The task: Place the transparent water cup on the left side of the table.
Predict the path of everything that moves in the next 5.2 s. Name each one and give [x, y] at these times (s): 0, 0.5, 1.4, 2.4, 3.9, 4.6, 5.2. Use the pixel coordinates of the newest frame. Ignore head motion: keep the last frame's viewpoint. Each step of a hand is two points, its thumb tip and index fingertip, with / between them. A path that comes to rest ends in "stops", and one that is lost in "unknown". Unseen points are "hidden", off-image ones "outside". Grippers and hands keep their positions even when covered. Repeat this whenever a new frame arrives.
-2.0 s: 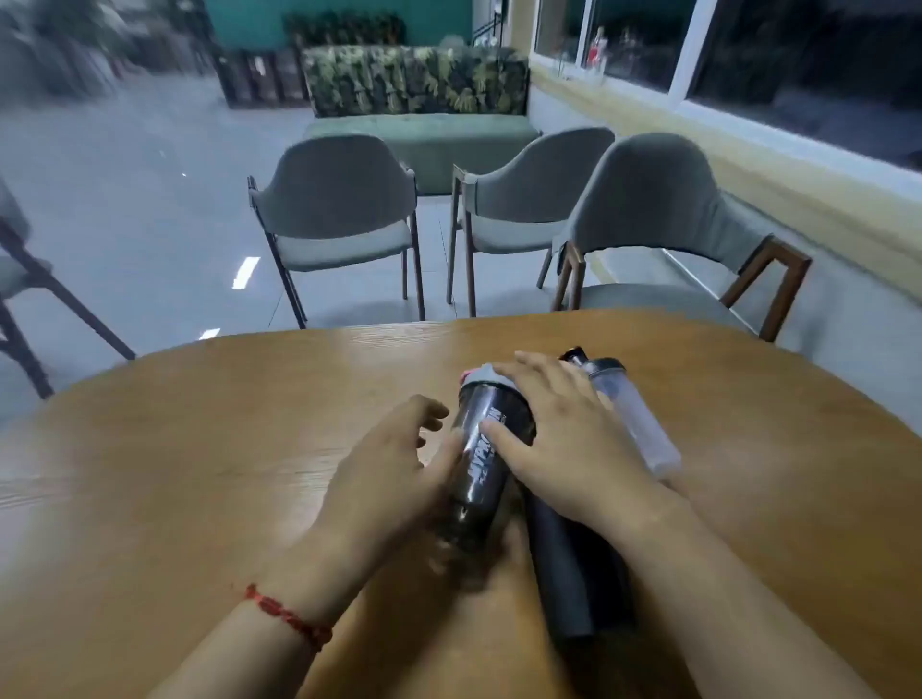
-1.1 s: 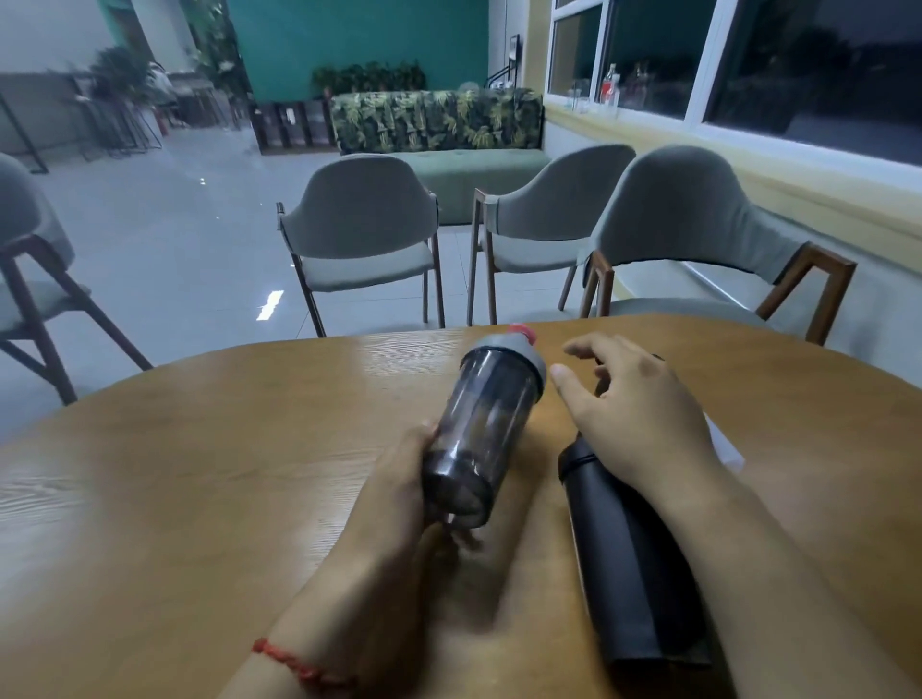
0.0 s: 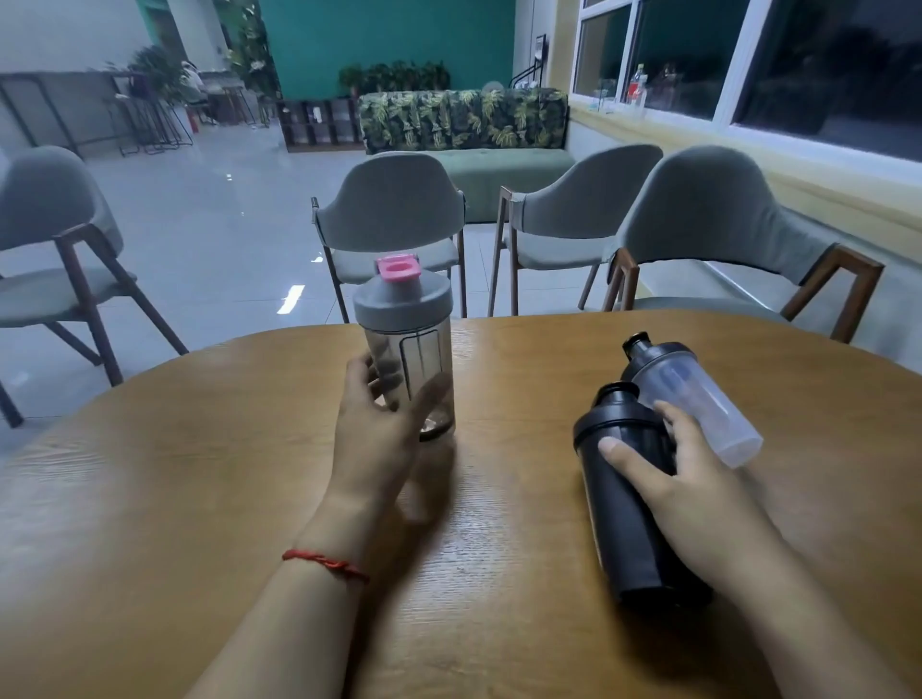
transparent shaker cup with grey and pink lid: [409, 350] [411, 362] [412, 361] [413, 359] [217, 317] [201, 297] [201, 298]
black shaker cup: [634, 500] [575, 400] [515, 361] stops
white frosted shaker cup with black lid: [693, 402] [693, 402] [674, 407] [620, 377] [563, 361] stops
left hand: [447, 382]/[402, 354] [442, 391]/[401, 356] [441, 396]/[390, 351] [440, 410]/[399, 367] [131, 411]/[133, 399] [154, 411]/[160, 412] [190, 414]/[195, 413]
right hand: [605, 439]/[648, 388] [549, 402]/[610, 313] [653, 380]/[675, 325] [590, 389]/[647, 353] [174, 320]/[202, 228] [152, 291]/[187, 230] [206, 303]/[247, 221]

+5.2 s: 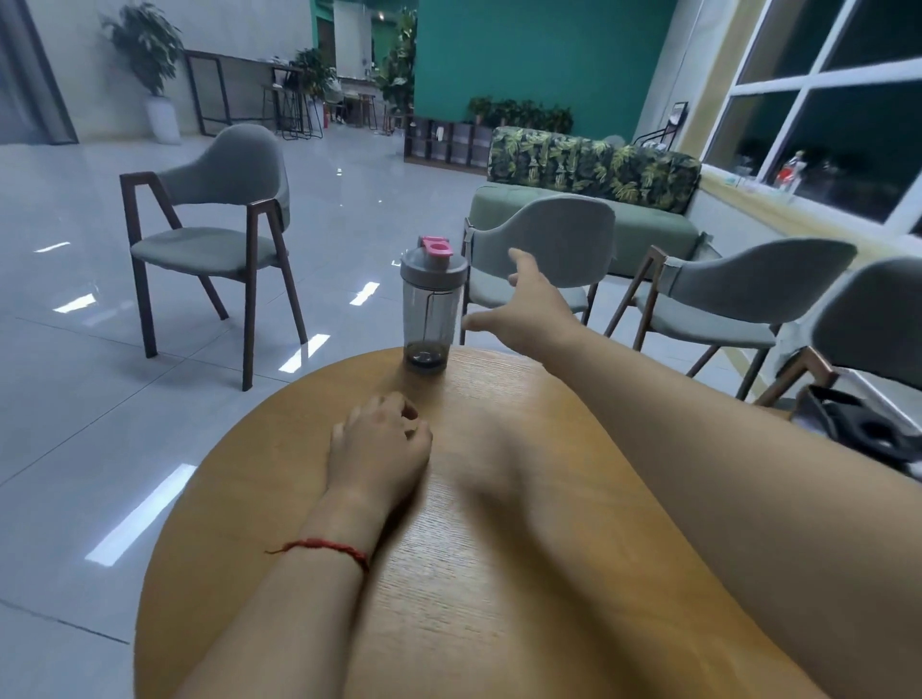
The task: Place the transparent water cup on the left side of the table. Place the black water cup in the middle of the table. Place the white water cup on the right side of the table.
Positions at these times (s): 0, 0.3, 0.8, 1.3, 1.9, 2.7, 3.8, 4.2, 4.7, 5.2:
black shaker cup: [843, 425] [843, 425] [821, 493] [609, 367] [495, 322] stops
white frosted shaker cup with black lid: outside outside outside outside hidden hidden [904, 519] [629, 364] [547, 341] [546, 345]
left hand: [419, 420]/[415, 418] [501, 463]/[497, 450] [518, 469]/[518, 475] [422, 418]/[424, 420] [415, 421]/[410, 413] [420, 424]/[413, 413] [524, 482]/[521, 476] [514, 472]/[513, 466] [476, 447]/[464, 433] [478, 450]/[465, 436]
right hand: [468, 318]/[515, 247] [614, 355]/[645, 269] [814, 503]/[829, 390] [603, 368]/[625, 290] [480, 316]/[499, 252] [496, 324]/[523, 244] [862, 500]/[889, 425] [608, 357]/[634, 299] [532, 330]/[555, 286] [515, 288]/[538, 245]

